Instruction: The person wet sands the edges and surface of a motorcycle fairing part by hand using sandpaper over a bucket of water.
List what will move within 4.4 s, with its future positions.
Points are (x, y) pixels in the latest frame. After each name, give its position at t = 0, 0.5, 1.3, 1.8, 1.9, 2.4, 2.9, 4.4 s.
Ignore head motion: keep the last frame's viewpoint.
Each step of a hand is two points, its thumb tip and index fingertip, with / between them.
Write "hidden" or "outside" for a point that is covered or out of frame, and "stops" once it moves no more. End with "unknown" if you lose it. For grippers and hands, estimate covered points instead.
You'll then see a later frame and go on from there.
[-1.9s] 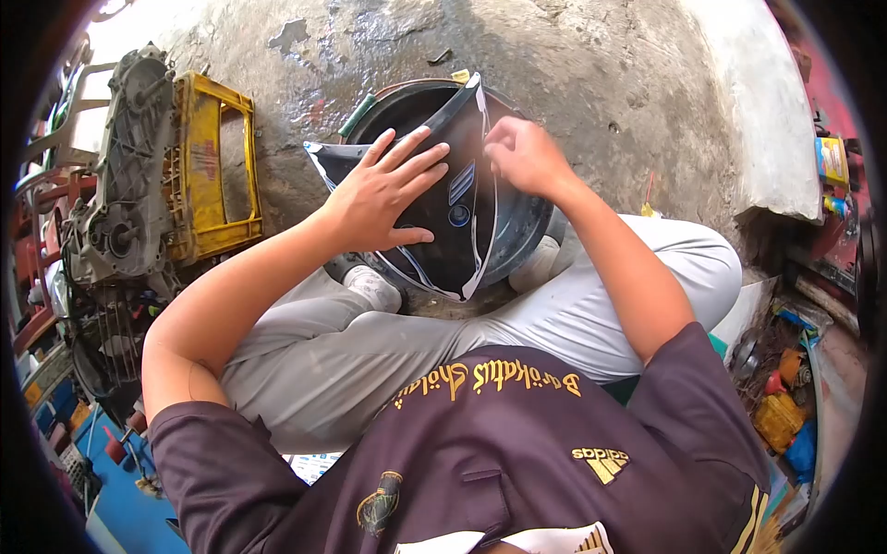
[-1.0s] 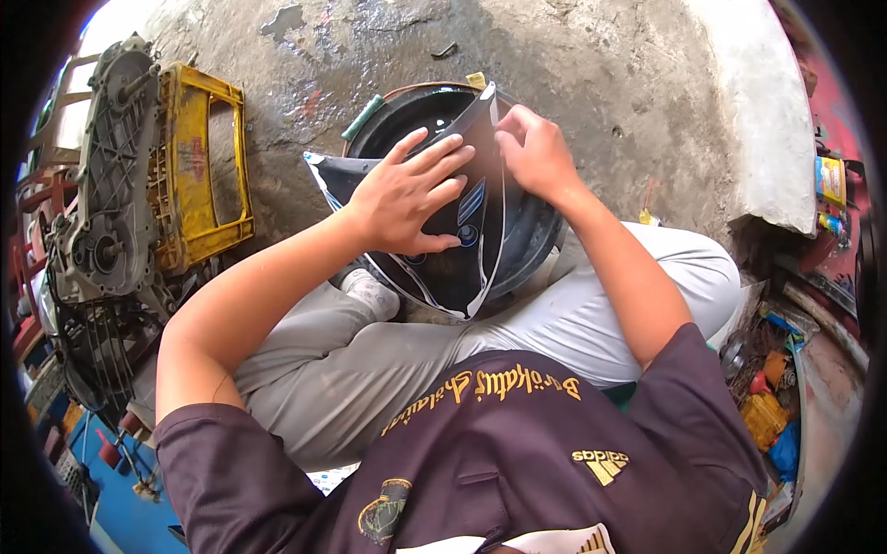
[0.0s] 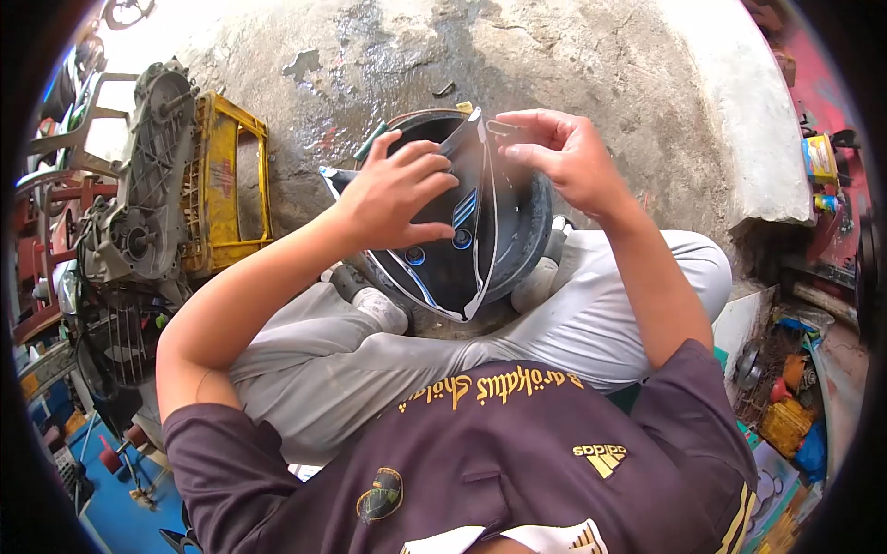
small folded piece of sandpaper: (504, 130) (494, 162) (479, 128) (478, 124) (476, 124) (482, 132) (478, 144) (493, 166)
left hand: (446, 231)/(450, 182) (483, 183)/(459, 180) (440, 165)/(437, 148) (433, 146)/(435, 144) (430, 140)/(431, 129) (445, 164)/(443, 133) (447, 150)/(452, 159) (455, 190)/(460, 139)
right hand: (508, 149)/(495, 122) (526, 181)/(490, 152) (499, 139)/(503, 130) (497, 128)/(494, 90) (497, 131)/(492, 95) (494, 149)/(478, 122) (501, 139)/(484, 108) (498, 127)/(491, 134)

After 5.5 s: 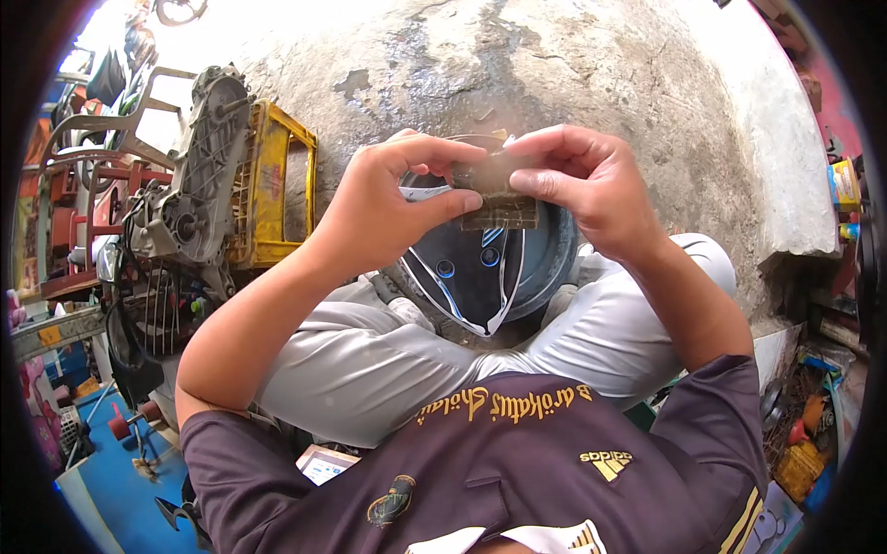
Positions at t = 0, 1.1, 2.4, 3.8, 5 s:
small folded piece of sandpaper: (496, 191) (479, 188) (487, 180) (483, 172) (497, 169)
left hand: (466, 200)/(477, 157) (454, 189)/(452, 168) (457, 198)/(461, 176) (453, 187)/(448, 161) (480, 196)/(473, 182)
right hand: (517, 180)/(506, 153) (504, 183)/(499, 175) (509, 182)/(500, 159) (513, 179)/(511, 148) (507, 173)/(501, 156)

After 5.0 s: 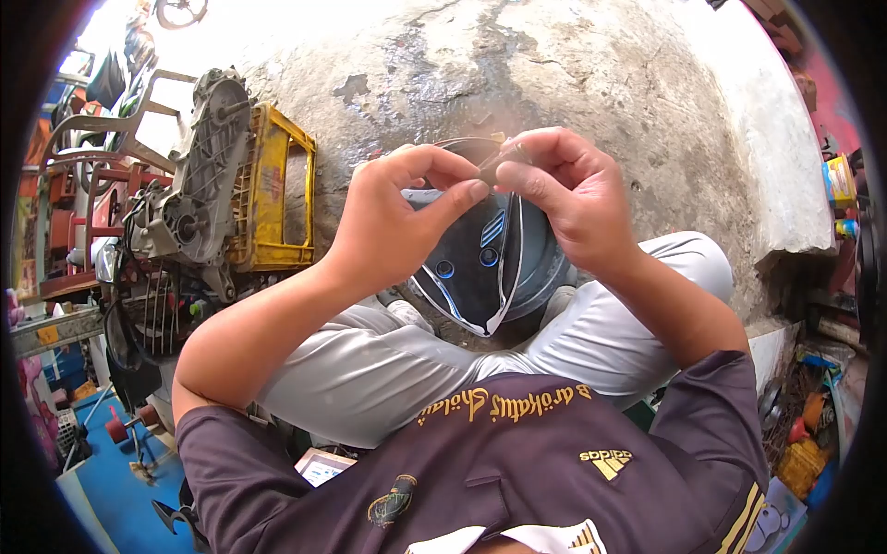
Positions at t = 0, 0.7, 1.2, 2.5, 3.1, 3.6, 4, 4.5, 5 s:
small folded piece of sandpaper: (496, 166) (493, 172) (492, 167) (484, 175) (487, 166) (488, 182) (476, 219) (463, 191) (466, 194)
left hand: (480, 193)/(473, 180) (482, 200)/(473, 180) (478, 197)/(474, 173) (468, 197)/(468, 176) (468, 193)/(463, 185) (459, 167)/(454, 157) (461, 191)/(465, 178) (447, 169)/(448, 170) (452, 173)/(452, 164)
right hand: (506, 170)/(500, 154) (503, 158)/(506, 139) (507, 153)/(512, 136) (500, 171)/(493, 158) (494, 165)/(488, 157) (493, 166)/(486, 167) (479, 208)/(472, 203) (470, 223)/(471, 211) (476, 220)/(476, 213)

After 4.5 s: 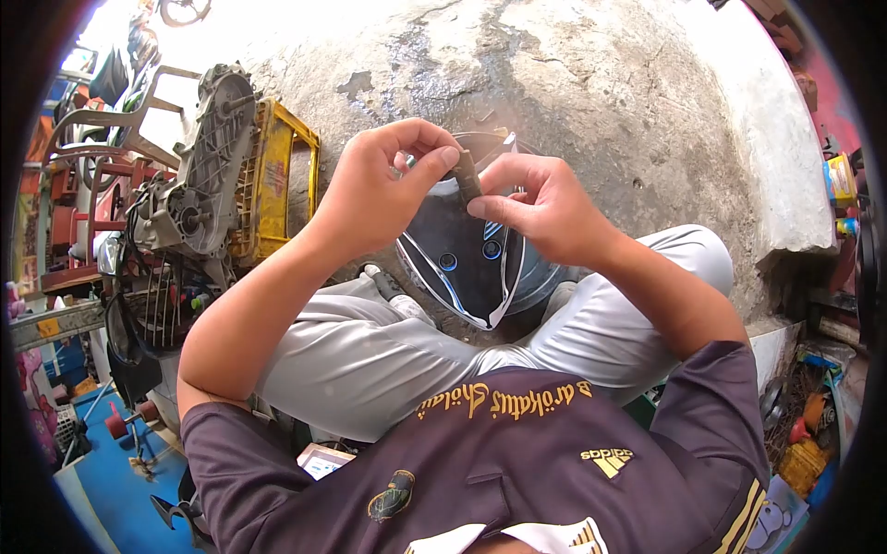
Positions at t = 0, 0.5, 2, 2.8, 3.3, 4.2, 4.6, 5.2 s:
small folded piece of sandpaper: (467, 179) (470, 182) (490, 182) (521, 206) (545, 213) hidden hidden hidden
black triangular motorcycle fairing with blue decals: (463, 233) (463, 233) (463, 233) (463, 233) (465, 228) (464, 218) stops
left hand: (451, 157)/(452, 158) (457, 161)/(456, 153) (472, 178)/(472, 122) (495, 207)/(507, 144) (474, 212)/(496, 176) (477, 226)/(498, 186) stops
right hand: (473, 210)/(475, 199) (480, 207)/(479, 201) (498, 208)/(496, 205) (531, 218)/(525, 215) (532, 199)/(534, 203) (519, 191)/(519, 186) stops

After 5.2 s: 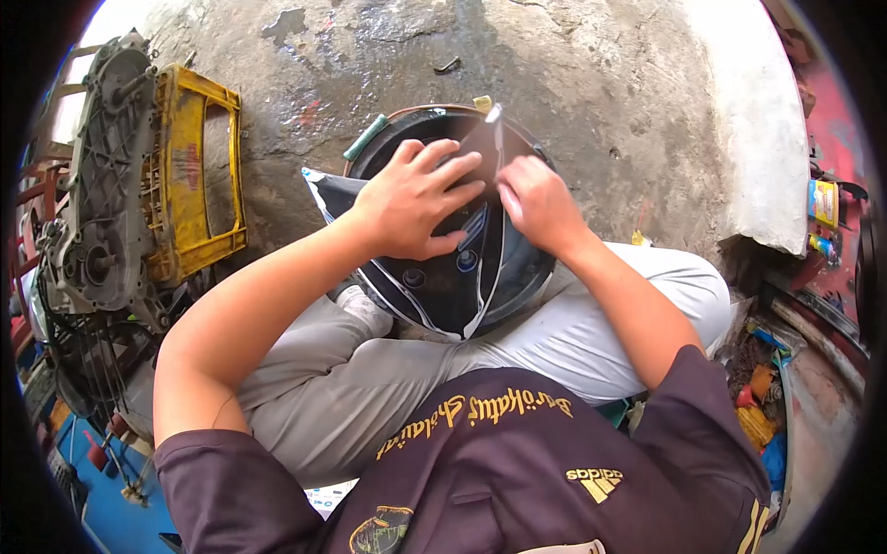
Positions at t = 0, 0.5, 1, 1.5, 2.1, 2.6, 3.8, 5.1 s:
black triangular motorcycle fairing with blue decals: (438, 229) (439, 231) (444, 230) (441, 233) (443, 231) (443, 233) (444, 259) (444, 258)
left hand: (454, 232)/(479, 185) (456, 233)/(476, 183) (457, 235)/(481, 187) (458, 235)/(481, 188) (460, 236)/(481, 185) (453, 233)/(480, 186) (477, 207)/(482, 186) (495, 178)/(486, 170)
right hand: (502, 190)/(501, 184) (501, 181)/(504, 177) (506, 174)/(508, 171) (508, 163)/(511, 160) (505, 201)/(500, 192) (497, 246)/(495, 239) (492, 287)/(491, 282) (488, 289)/(489, 282)

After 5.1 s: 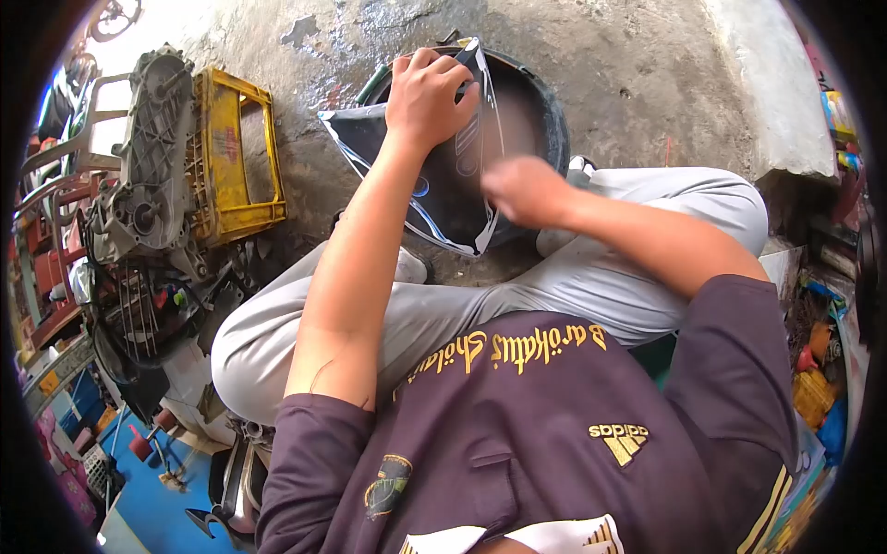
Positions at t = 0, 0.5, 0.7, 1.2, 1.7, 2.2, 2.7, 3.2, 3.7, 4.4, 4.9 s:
small folded piece of sandpaper: hidden hidden hidden hidden hidden (503, 192) (507, 178) (488, 165) hidden hidden hidden
left hand: (475, 86)/(466, 82) (475, 86)/(465, 80) (476, 86)/(465, 81) (476, 88)/(465, 82) (475, 91)/(463, 84) (471, 90)/(461, 85) (472, 89)/(464, 84) (476, 98)/(471, 89) (452, 169)/(440, 131) stops
right hand: (496, 199)/(497, 191) (502, 172)/(502, 168) (497, 201)/(495, 196) (502, 146)/(504, 143) (496, 145)/(499, 143) (503, 194)/(507, 190) (508, 182)/(512, 178) (493, 170)/(496, 165) (490, 160)/(495, 159) (488, 186)/(493, 188) (487, 154)/(490, 154)

